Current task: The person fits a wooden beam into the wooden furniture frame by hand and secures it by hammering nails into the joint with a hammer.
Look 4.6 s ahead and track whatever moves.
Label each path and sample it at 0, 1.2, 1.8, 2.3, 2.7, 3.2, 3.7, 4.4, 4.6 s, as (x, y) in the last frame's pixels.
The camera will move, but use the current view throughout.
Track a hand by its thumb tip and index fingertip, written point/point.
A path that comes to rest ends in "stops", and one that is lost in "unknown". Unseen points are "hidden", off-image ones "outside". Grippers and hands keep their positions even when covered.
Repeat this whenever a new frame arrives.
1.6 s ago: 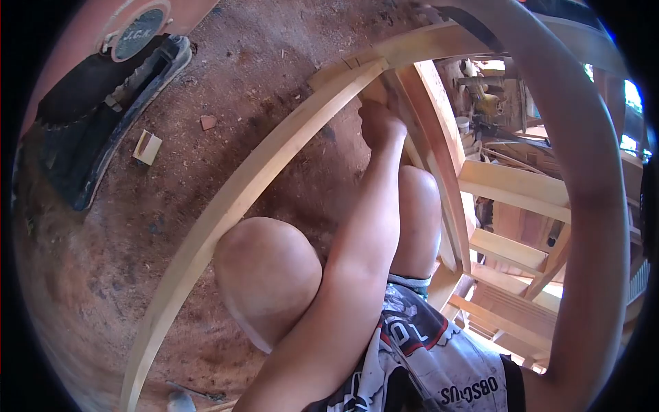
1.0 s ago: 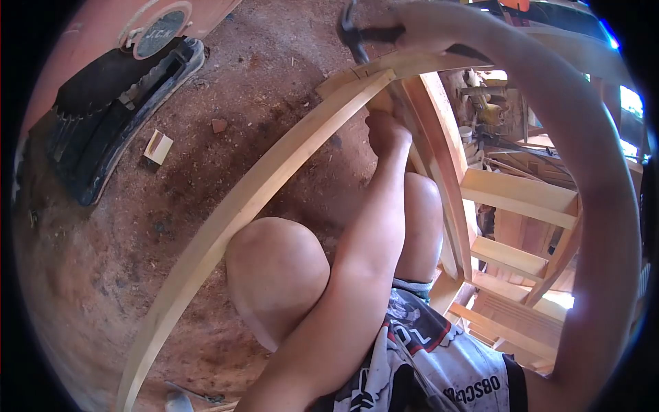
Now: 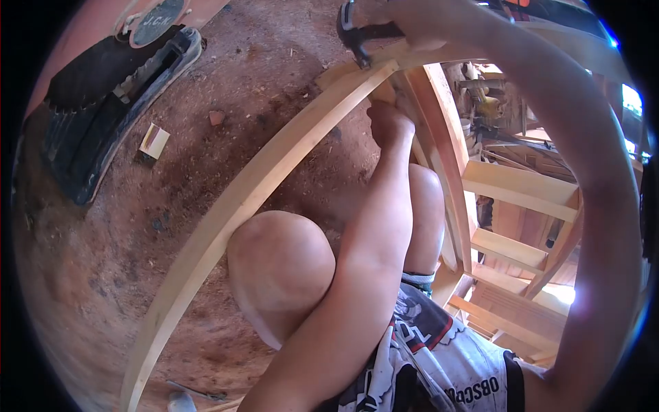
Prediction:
black claw hammer: (395, 30) (384, 5) (388, 26) outside (390, 22) (394, 31) (491, 210) (459, 68) (388, 22)
left hand: (403, 94)/(385, 108) (402, 95)/(385, 108) (402, 96)/(379, 108) (401, 98)/(383, 111) (403, 100)/(382, 111) (396, 97)/(381, 104) (392, 104)/(370, 100) (411, 109)/(389, 103) (410, 109)/(389, 106)
right hand: (386, 38)/(388, 21) (386, 18)/outside (398, 37)/(375, 11) (413, 14)/(400, 4) (408, 25)/(396, 16) (419, 80)/(415, 58) (483, 221)/(481, 210) (470, 90)/(443, 44) (409, 30)/(370, 18)

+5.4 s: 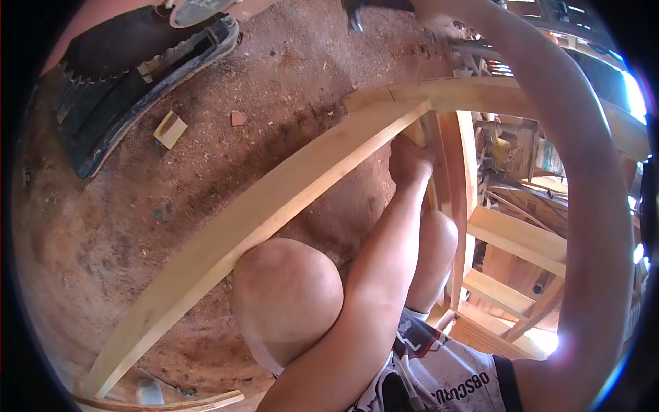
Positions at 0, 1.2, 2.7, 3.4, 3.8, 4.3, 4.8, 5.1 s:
black claw hammer: (402, 4) (412, 48) (406, 22) (411, 31) (398, 7) (418, 9) (418, 63) (412, 53)
right hand: (437, 41)/(425, 37) (438, 44)/(439, 41) (429, 29)/(424, 25) (444, 47)/(428, 40) (430, 37)/(421, 28) (441, 36)/(426, 23) (441, 56)/(434, 48) (436, 61)/(418, 48)

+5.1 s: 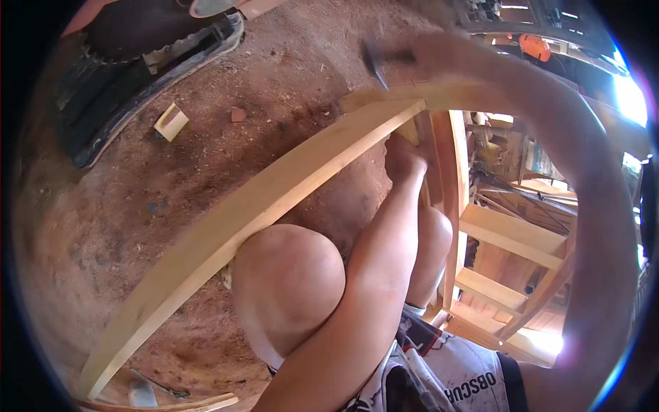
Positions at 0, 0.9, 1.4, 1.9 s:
black claw hammer: (408, 56) (506, 210) (482, 280) (487, 289)
left hand: (427, 143)/(403, 136) (426, 143)/(404, 140) (418, 150)/(399, 145) (420, 165)/(399, 156)
right hand: (430, 63)/(414, 51) (483, 221)/(487, 198) (480, 304)/(471, 287) (494, 293)/(477, 281)

